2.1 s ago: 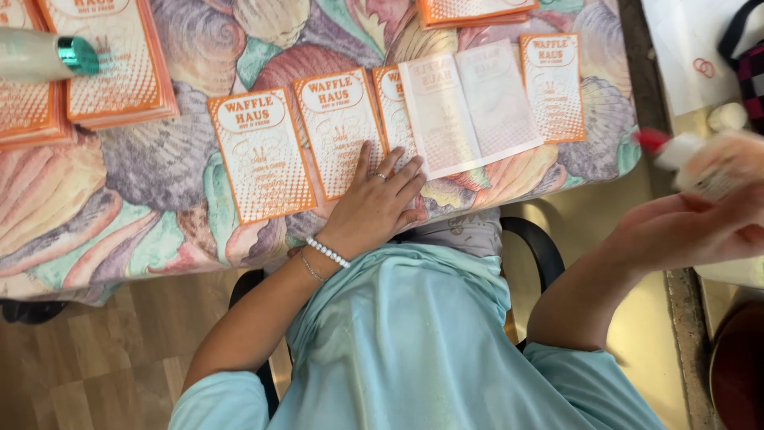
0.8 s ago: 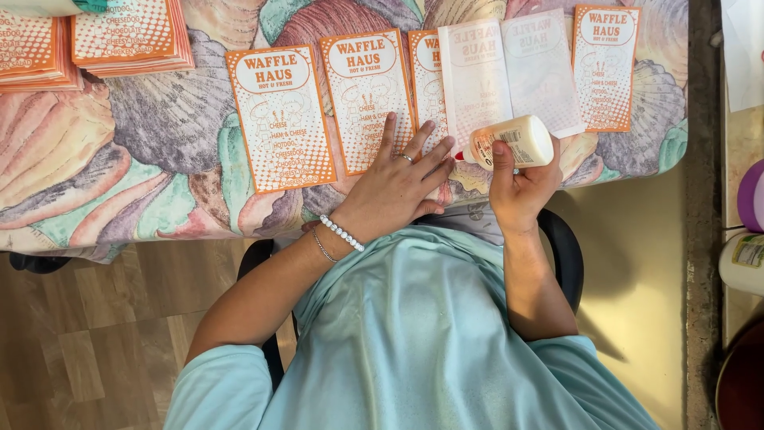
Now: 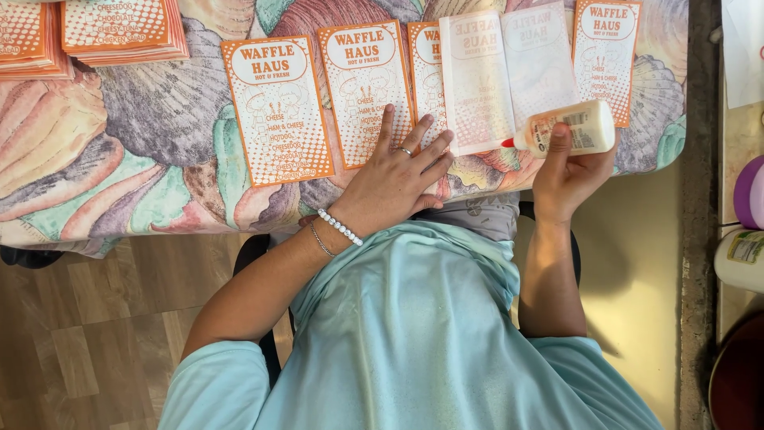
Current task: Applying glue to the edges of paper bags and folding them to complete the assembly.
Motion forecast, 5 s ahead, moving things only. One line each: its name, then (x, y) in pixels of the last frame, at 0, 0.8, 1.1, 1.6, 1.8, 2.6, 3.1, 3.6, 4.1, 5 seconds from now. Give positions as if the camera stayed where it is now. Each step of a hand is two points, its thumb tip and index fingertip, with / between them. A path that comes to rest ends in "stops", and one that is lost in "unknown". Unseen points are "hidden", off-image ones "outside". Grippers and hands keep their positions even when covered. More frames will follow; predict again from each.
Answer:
white glue bottle with red tip: (566, 130) (633, 124) (653, 122) (645, 130) (587, 123) (497, 108) (485, 67) (478, 21) outside (714, 149)
orange and white Waffle Haus paper bag: (509, 78) (509, 78) (509, 78) (509, 78) (509, 78) (509, 78) (509, 78) (509, 78) (509, 78) (530, 78)
left hand: (447, 204)/(448, 158) (436, 206)/(446, 158) (435, 210)/(445, 158) (437, 203)/(446, 160) (440, 198)/(446, 159) (435, 193)/(446, 159) (431, 180)/(444, 155) (442, 184)/(445, 155) (448, 190)/(442, 154) (539, 25)/(520, 25)
right hand: (559, 125)/(581, 114) (636, 115)/(661, 109) (658, 114)/(687, 107) (651, 128)/(663, 119) (598, 124)/(610, 111) (502, 100)/(514, 90) (494, 62)/(511, 57) (491, 9)/(505, 18) outside (719, 151)/(745, 157)

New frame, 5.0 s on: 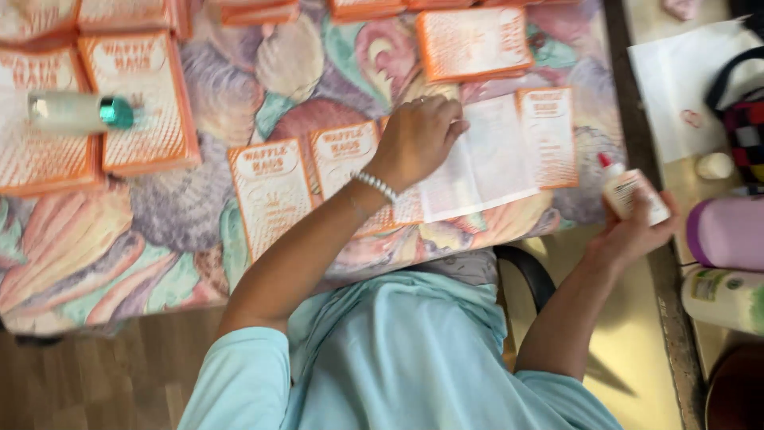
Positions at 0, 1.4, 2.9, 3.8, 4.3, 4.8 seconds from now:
white glue bottle with red tip: (632, 195) (599, 195) stops
orange and white Waffle Haus paper bag: (473, 156) (464, 227) (458, 256) (459, 210) (467, 224) (455, 223)
left hand: (466, 125)/(451, 125) (428, 188)/(443, 188) (466, 259)/(466, 250) (464, 211)/(449, 173) (463, 210)/(465, 200) (448, 210)/(450, 205)
right hand: (642, 193)/(665, 194) (594, 179)/(577, 165) (479, 254)/(489, 257) (485, 195)/(549, 142) (483, 220)/(569, 152) (469, 214)/(546, 149)

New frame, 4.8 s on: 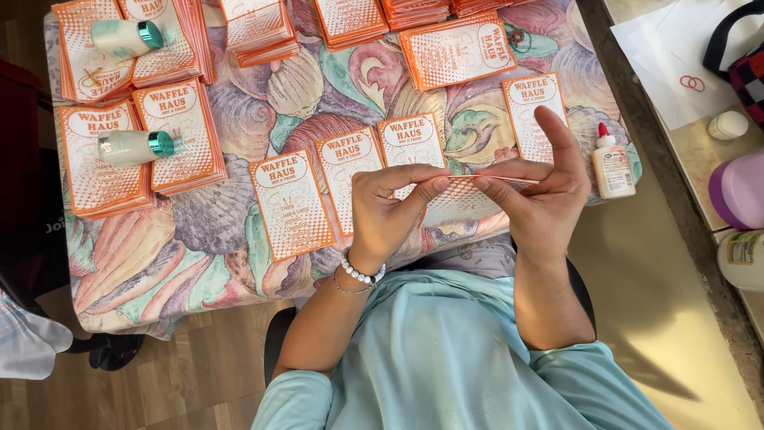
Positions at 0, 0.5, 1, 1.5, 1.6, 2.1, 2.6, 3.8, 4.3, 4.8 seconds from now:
orange and white Waffle Haus paper bag: (463, 198) (459, 196) (449, 211) (452, 217) (447, 219) (420, 216) (426, 209) (468, 208) (471, 204) (434, 209)
left hand: (447, 176)/(448, 170) (426, 175)/(422, 174) (434, 192)/(433, 188) (435, 210)/(433, 200) (457, 240)/(447, 190) (405, 201)/(401, 203) (359, 218)/(366, 171) (399, 200)/(395, 198) (399, 196)/(398, 195) (406, 195)/(410, 195)
right hand: (472, 183)/(543, 113) (504, 172)/(574, 105) (447, 184)/(445, 185) (480, 196)/(485, 199) (480, 196)/(483, 199) (489, 194)/(490, 194) (464, 208)/(470, 152) (535, 182)/(581, 129) (544, 168)/(582, 126) (415, 196)/(420, 193)

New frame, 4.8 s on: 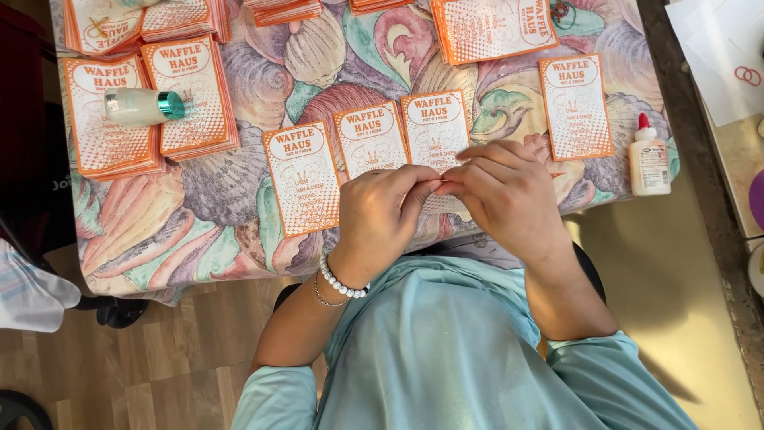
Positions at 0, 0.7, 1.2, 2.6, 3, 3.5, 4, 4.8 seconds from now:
orange and white Waffle Haus paper bag: (460, 197) (457, 187) (459, 197) (458, 197) (452, 153) (564, 120) (578, 95) (573, 105)
orange and white Waffle Haus paper bag: (438, 139) (438, 139) (438, 139) (438, 139) (438, 139) (438, 139) (438, 139) (477, 130)
left hand: (431, 180)/(435, 180) (397, 169)/(402, 171) (393, 176)/(394, 182) (402, 178)/(404, 183) (373, 147)/(371, 148) (469, 165)/(453, 135) (469, 198)/(465, 181) (445, 152)/(447, 135)
right hand: (441, 181)/(446, 178) (522, 168)/(568, 103) (528, 162)/(574, 110) (528, 169)/(517, 176) (562, 176)/(558, 185) (564, 141)/(565, 154) (547, 120)/(571, 103) (486, 174)/(487, 161)

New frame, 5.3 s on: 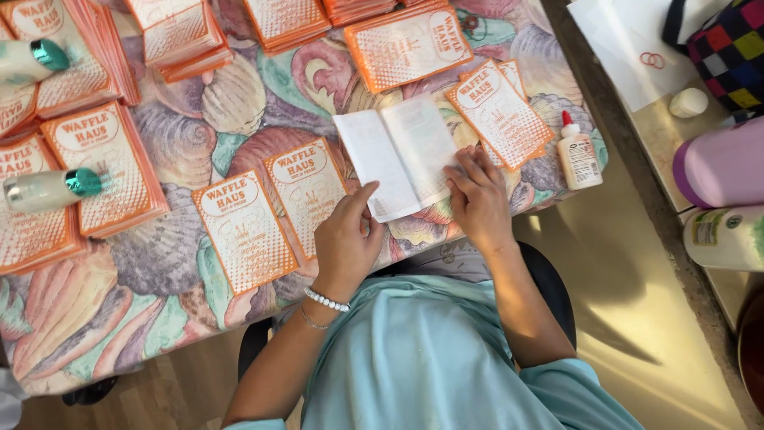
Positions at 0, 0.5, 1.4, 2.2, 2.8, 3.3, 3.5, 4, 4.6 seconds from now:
white glue bottle with red tip: (579, 156) (579, 156) (577, 156) (474, 198) (418, 210) (533, 222) (456, 211) (442, 205) (425, 215)
orange and white Waffle Haus paper bag: (401, 156) (407, 152) (416, 162) stops
left hand: (371, 219)/(376, 184) (370, 224)/(382, 202) (377, 255)/(382, 229) (369, 254)/(383, 235) (368, 254)/(381, 237) (364, 257)/(380, 237) (370, 255)/(383, 237) (368, 252)/(379, 236) (364, 259)/(384, 238)
right hand: (450, 181)/(446, 170) (463, 176)/(458, 163) (563, 185)/(591, 142) (480, 199)/(499, 184) (419, 213)/(437, 191) (516, 224)/(570, 223) (443, 218)/(480, 192) (438, 212)/(459, 188) (419, 222)/(437, 200)

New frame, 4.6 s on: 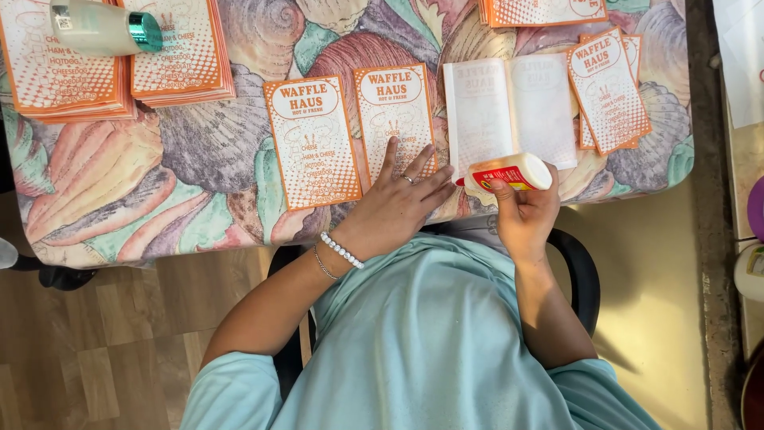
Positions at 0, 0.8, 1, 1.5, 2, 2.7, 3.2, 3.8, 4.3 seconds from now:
white glue bottle with red tip: (507, 174) (507, 174) (512, 173) (540, 172) (591, 167) (645, 165) (532, 165) (506, 146) (504, 115)
right hand: (495, 182)/(522, 163) (494, 177)/(519, 163) (499, 176)/(525, 162) (529, 175)/(553, 161) (582, 164)/(605, 165) (642, 160)/(667, 159) (522, 166)/(546, 147) (497, 146)/(521, 127) (496, 111)/(520, 91)

